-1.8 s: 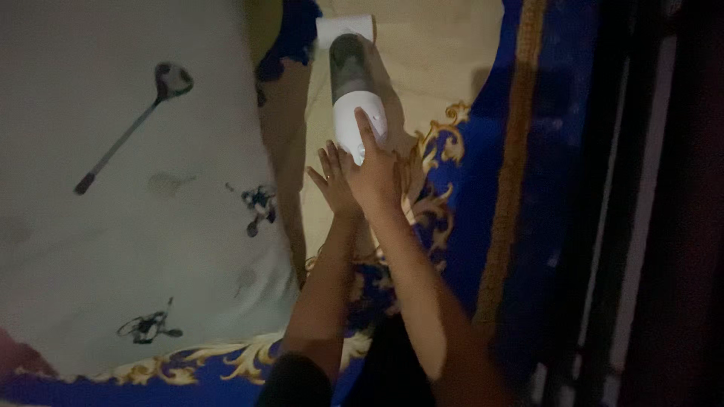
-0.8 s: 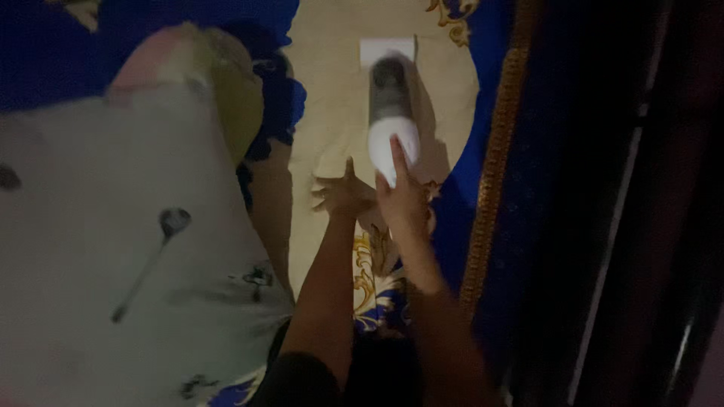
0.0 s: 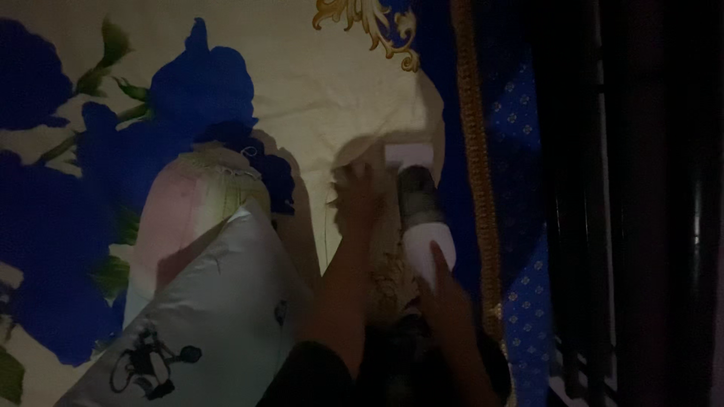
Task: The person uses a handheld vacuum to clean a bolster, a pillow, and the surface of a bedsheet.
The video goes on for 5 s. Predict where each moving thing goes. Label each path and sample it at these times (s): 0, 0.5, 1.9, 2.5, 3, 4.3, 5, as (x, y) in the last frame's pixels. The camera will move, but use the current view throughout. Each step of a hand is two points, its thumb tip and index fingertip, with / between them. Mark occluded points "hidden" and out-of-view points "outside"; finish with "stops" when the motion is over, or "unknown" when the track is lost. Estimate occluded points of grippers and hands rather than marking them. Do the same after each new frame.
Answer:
white and grey handheld vacuum: (424, 226) (441, 131) (437, 17) (371, 144) (386, 51) (359, 93) (299, 53)
left hand: (389, 203)/(367, 174) (374, 196)/(363, 172) (364, 187)/(356, 132) (322, 134)/(301, 107) (330, 136)/(317, 105) (301, 98)/(281, 66) (261, 96)/(233, 74)
right hand: (421, 282)/(435, 245) (424, 172)/(450, 136) (417, 67)/(449, 25) (361, 199)/(378, 162) (363, 102)/(392, 63) (348, 147)/(371, 104) (301, 135)/(309, 83)

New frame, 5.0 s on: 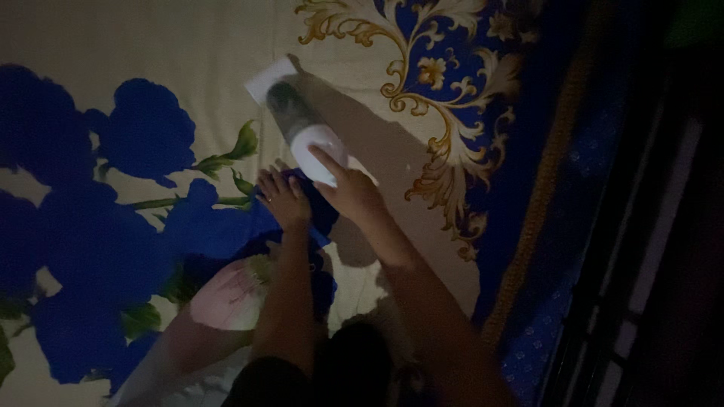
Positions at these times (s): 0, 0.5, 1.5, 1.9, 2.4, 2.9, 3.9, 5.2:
white and grey handheld vacuum: (308, 132) (338, 224) (393, 225) (350, 90) (374, 142) (359, 60) (425, 206) (444, 162)
left hand: (291, 178)/(270, 168) (270, 185)/(253, 179) (334, 159)/(310, 140) (363, 147)/(332, 115) (366, 161)/(319, 131) (366, 166)/(309, 139) (415, 248)/(387, 225) (408, 273)/(371, 244)
right hand: (320, 193)/(320, 152) (352, 277)/(346, 242) (391, 278)/(402, 245) (349, 147)/(361, 106) (366, 193)/(386, 153) (357, 113)/(372, 69) (426, 249)/(444, 219) (438, 208)/(458, 174)

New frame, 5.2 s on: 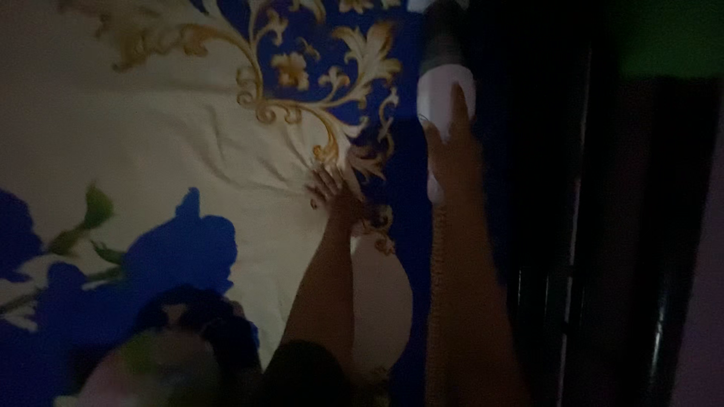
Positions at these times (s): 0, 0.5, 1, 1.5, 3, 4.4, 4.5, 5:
white and grey handheld vacuum: (446, 75) (368, 232) (352, 229) (357, 195) (330, 299) outside outside outside
white pillow with golf print: hidden outside outside outside outside outside (479, 383) (457, 377)
pink and yellow patchwork bolster: (153, 371) (153, 371) (153, 371) (153, 371) (153, 371) (153, 371) (153, 371) outside
left hand: (373, 202)/(333, 167) (349, 250)/(314, 233) (362, 268)/(331, 238) (381, 266)/(326, 222) outside outside/(371, 373) outside/(351, 383) outside
right hand: (428, 133)/(458, 93) (372, 287)/(381, 249) (359, 292)/(351, 267) (350, 254)/(374, 211) (321, 346)/(337, 302) outside outside outside

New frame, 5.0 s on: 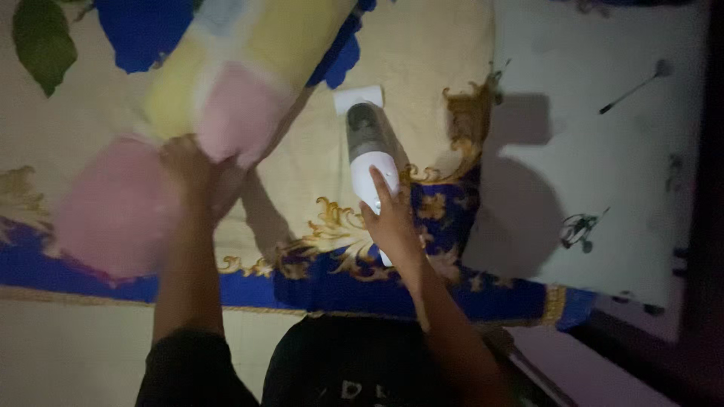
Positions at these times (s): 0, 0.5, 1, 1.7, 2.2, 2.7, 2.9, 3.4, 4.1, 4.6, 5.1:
white and grey handheld vacuum: (371, 157) (354, 197) (340, 228) (347, 114) (341, 218) (303, 143) (291, 162) (297, 204) (341, 238) (325, 244) (256, 241)
pink and yellow patchwork bolster: (215, 102) (378, 127) (451, 156) (450, 149) stops
left hand: (221, 161)/(171, 134) (357, 100)/(342, 78) (411, 212)/(406, 192) (325, 226)/(316, 201) (317, 220)/(310, 193) (295, 220)/(285, 196) (287, 221)/(275, 198) (281, 229)/(270, 205) (264, 234)/(251, 212) (214, 255)/(203, 231) (182, 259)/(173, 233)
right hand: (360, 205)/(373, 167) (354, 255)/(365, 223) (340, 281)/(355, 252) (342, 157)/(357, 120) (331, 261)/(355, 227) (301, 189)/(316, 152) (293, 208)/(304, 171) (303, 252)/(314, 217) (373, 285)/(374, 237) (364, 258)/(352, 224) (302, 261)/(284, 218)

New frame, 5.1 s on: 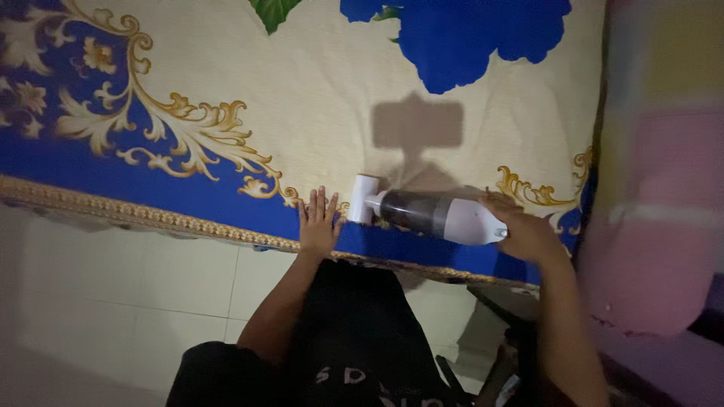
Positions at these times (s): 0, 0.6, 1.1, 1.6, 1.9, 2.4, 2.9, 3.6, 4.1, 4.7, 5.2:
white and grey handheld vacuum: (445, 218) (323, 206) (429, 216) (455, 236) (564, 277) (593, 213) (615, 100) (584, 170) (588, 43) (567, 94) (558, 131)
left hand: (340, 221)/(334, 194) (252, 207)/(231, 191) (304, 201)/(296, 177) (366, 202)/(360, 175) (451, 218)/(456, 193) (496, 195)/(496, 166) (504, 177)/(504, 150) (484, 170)/(483, 143) (488, 174)/(481, 144) (480, 175)/(480, 144) (477, 177)/(475, 146)
right hand: (503, 247)/(485, 198) (382, 219)/(361, 182) (479, 225)/(454, 194) (504, 263)/(494, 224) (585, 323)/(607, 288) (578, 263)/(614, 228) (586, 153)/(632, 114) (572, 221)/(602, 184) (556, 97)/(610, 49) (540, 147)/(585, 107) (537, 182)/(576, 143)

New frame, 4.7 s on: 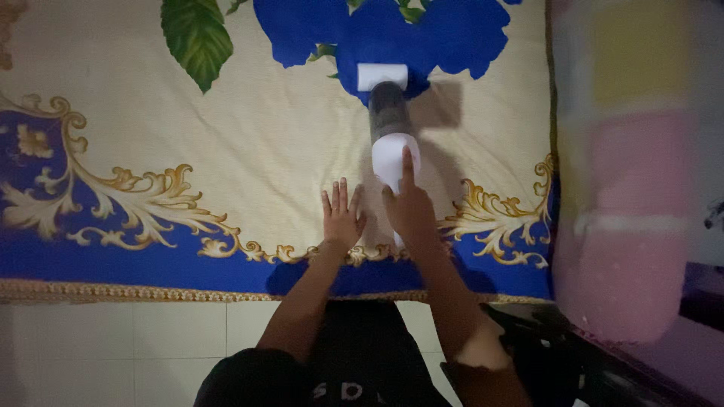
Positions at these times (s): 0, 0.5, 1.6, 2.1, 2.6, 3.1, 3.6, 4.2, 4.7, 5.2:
white and grey handheld vacuum: (394, 137) (389, 173) (385, 232) (331, 124) (296, 156) (244, 112) (289, 198) (484, 264) (516, 140) (515, 121)
left hand: (366, 214)/(357, 185) (364, 215)/(354, 187) (334, 197)/(321, 172) (332, 195)/(317, 165) (301, 185)/(286, 158) (276, 183)/(256, 159) (246, 165)/(219, 150) (387, 192)/(381, 162) (457, 178)/(448, 142) (460, 197)/(460, 167)
right hand: (384, 188)/(412, 146) (382, 224)/(408, 182) (389, 290)/(401, 249) (334, 180)/(350, 134) (298, 212)/(316, 166) (250, 171)/(263, 124) (308, 250)/(312, 203) (471, 323)/(506, 285) (494, 193)/(533, 159) (505, 176)/(538, 141)

